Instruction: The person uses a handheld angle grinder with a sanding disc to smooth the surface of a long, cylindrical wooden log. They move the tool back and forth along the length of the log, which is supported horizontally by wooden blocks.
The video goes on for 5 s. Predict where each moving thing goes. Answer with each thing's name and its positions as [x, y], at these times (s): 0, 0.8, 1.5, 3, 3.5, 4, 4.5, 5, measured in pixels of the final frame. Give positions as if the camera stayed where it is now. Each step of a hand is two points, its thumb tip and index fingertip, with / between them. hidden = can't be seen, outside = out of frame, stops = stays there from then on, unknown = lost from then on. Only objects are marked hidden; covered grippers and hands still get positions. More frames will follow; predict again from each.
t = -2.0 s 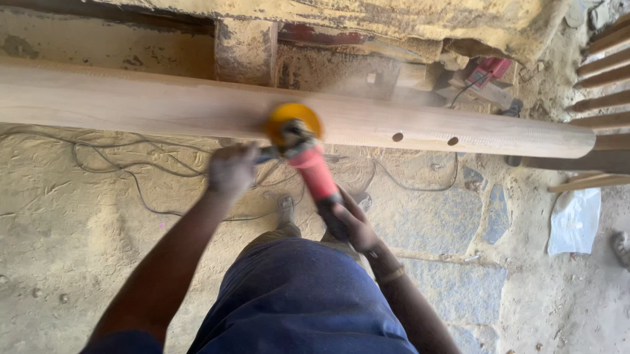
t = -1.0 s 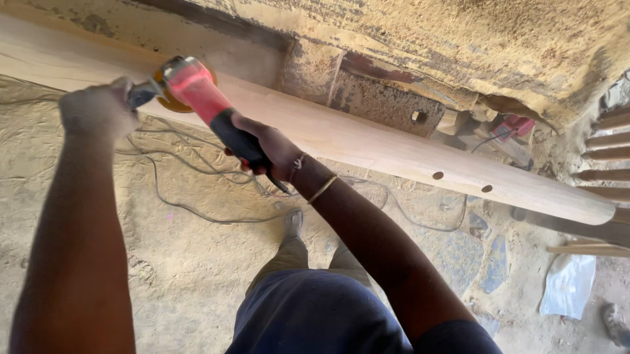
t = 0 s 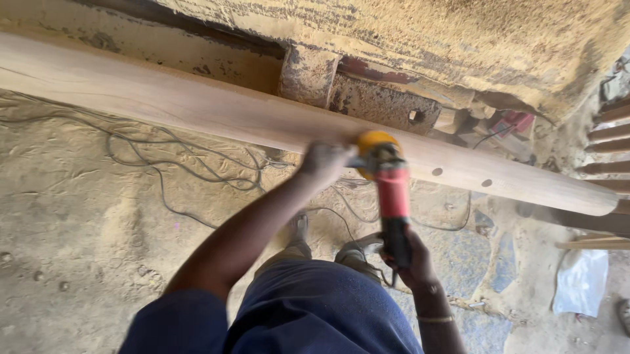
red angle grinder with yellow sanding disc: [392, 192] [288, 144] [409, 213] [413, 233] [476, 238] [346, 176] [407, 211] [506, 254]
left hand: [349, 148]/[344, 163] [228, 131]/[230, 127] [370, 169]/[374, 170] [374, 197]/[380, 194] [452, 193]/[442, 199] [303, 169]/[299, 170] [354, 184]/[356, 184] [469, 206]/[461, 207]
right hand: [411, 226]/[385, 225] [315, 182]/[310, 164] [392, 237]/[395, 236] [412, 251]/[407, 248] [469, 252]/[448, 257] [363, 204]/[367, 206] [418, 233]/[411, 233] [508, 272]/[479, 278]

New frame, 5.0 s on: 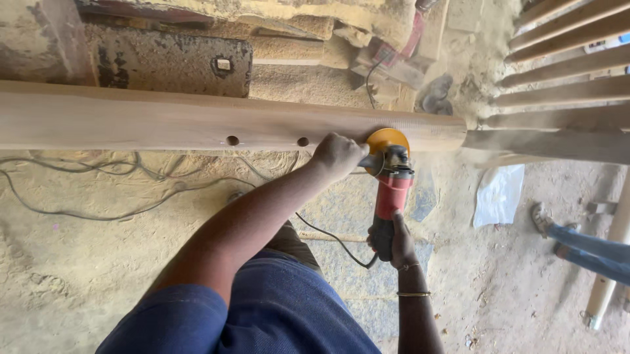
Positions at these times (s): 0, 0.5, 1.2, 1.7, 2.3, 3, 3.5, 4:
red angle grinder with yellow sanding disc: [393, 193] [268, 152] [290, 148] [336, 162] [263, 89] [257, 106] [254, 122] [236, 115]
left hand: [354, 151]/[347, 153] [208, 151]/[206, 149] [228, 126]/[226, 129] [297, 124]/[286, 116] [221, 50]/[219, 33] [216, 77]/[217, 43] [219, 89]/[227, 64] [190, 93]/[200, 66]
right hand: [396, 210]/[374, 220] [282, 176]/[289, 192] [299, 166]/[297, 176] [321, 186]/[327, 185] [244, 122]/[255, 119] [239, 145]/[252, 136] [231, 148]/[235, 142] [222, 147]/[236, 140]

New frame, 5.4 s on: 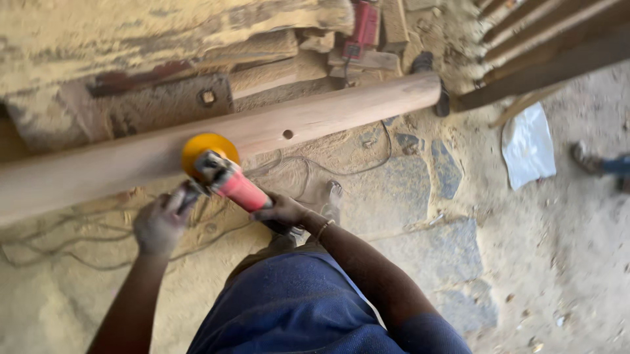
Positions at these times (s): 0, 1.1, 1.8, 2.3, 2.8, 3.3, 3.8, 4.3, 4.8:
red angle grinder with yellow sanding disc: [237, 188] [421, 179] [294, 191] [404, 167] [374, 144] [259, 161] [418, 95] [276, 152] [380, 123]
left hand: [195, 201]/[186, 185] [379, 161]/[378, 157] [256, 213]/[249, 207] [348, 161]/[350, 154] [320, 146]/[318, 143] [208, 182]/[201, 160] [210, 272]/[203, 258] [221, 257]/[215, 246] [202, 258]/[195, 251]
right hand: [253, 218]/[254, 196] [426, 195]/[414, 203] [318, 209]/[323, 187] [416, 185]/[419, 174] [380, 163]/[381, 164] [262, 189]/[269, 157] [408, 109]/[419, 104] [290, 178]/[303, 150] [364, 143]/[380, 129]

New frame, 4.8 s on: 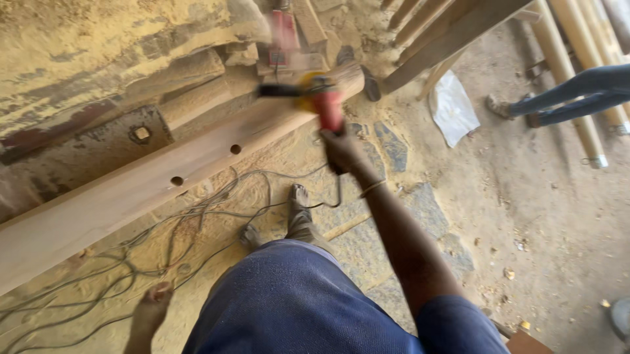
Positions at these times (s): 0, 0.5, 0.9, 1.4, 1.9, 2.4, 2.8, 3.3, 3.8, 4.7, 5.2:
red angle grinder with yellow sanding disc: [329, 109] [239, 158] [281, 139] [392, 129] [310, 120] [192, 107] [95, 218] [79, 284] [153, 297] outside outside
long cylindrical wooden log: [44, 238] [44, 238] [44, 238] [44, 238] [44, 238] [44, 238] [44, 238] [44, 238] outside outside outside
left hand: [175, 283]/[167, 279] [171, 284]/[162, 280] [166, 300]/[158, 298] [196, 292]/[186, 290] [248, 305]/[242, 304] outside outside outside outside outside outside
right hand: [318, 130]/[331, 116] [249, 190]/[263, 153] [277, 169]/[295, 141] [381, 143]/[384, 154] [292, 111]/[296, 125] [202, 122]/[198, 138] [139, 232]/[133, 238] [76, 301]/[84, 285] [140, 329]/[150, 318] outside outside

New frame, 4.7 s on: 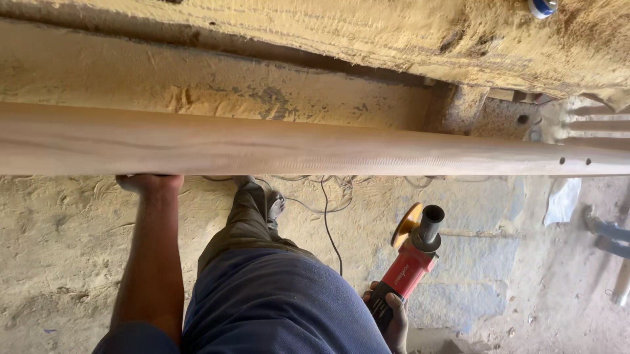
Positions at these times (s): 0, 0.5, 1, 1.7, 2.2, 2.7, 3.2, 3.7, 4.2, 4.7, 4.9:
red angle grinder with yellow sanding disc: [407, 270] [358, 218] [166, 190] [134, 201] [288, 215] [258, 200] [138, 179] outside [158, 194] [316, 198] [274, 182]
long cylindrical wooden log: [226, 146] [151, 124] stops
left hand: [116, 151]/[139, 138] [224, 194]/[203, 163] [109, 209]/[90, 197] [65, 191]/[49, 185] [239, 164]/[238, 167] [199, 148]/[201, 144] [70, 132]/[81, 126] outside [93, 153]/[95, 150] [269, 147]/[269, 143] [223, 129]/[221, 128]
right hand: [390, 296]/[379, 283] [342, 253]/[358, 221] [187, 235]/[184, 177] [129, 244]/[158, 201] [291, 239]/[286, 237] [262, 216]/[257, 226] [126, 201]/[156, 201] outside [131, 227]/[163, 200] [325, 218]/[305, 235] [275, 198]/[263, 218]

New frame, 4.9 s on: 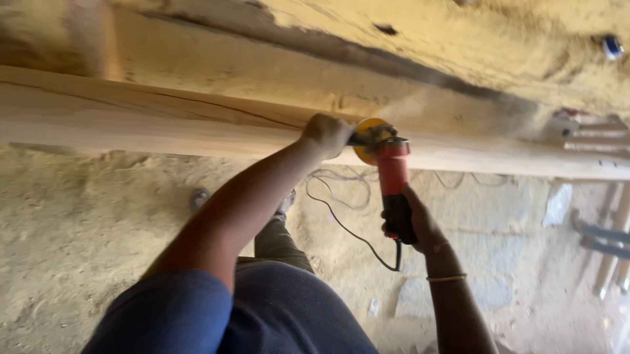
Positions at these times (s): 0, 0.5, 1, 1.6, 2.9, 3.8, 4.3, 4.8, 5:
red angle grinder with yellow sanding disc: [393, 174] [183, 103] [284, 146] [317, 132] [326, 161] [235, 187] [318, 194] [389, 200] [345, 193]
left hand: [341, 134]/[337, 134] [97, 97]/[94, 100] [221, 116]/[230, 108] [252, 97]/[253, 95] [278, 119]/[274, 125] [168, 168]/[164, 167] [264, 160]/[262, 159] [367, 156]/[358, 161] [306, 149]/[295, 158]
right hand: [406, 185]/[385, 201] [182, 111]/[183, 126] [306, 168]/[286, 175] [340, 155]/[319, 152] [345, 191]/[326, 184] [241, 212]/[256, 202] [322, 214]/[316, 213] [386, 218]/[363, 227] [348, 211]/[339, 214]

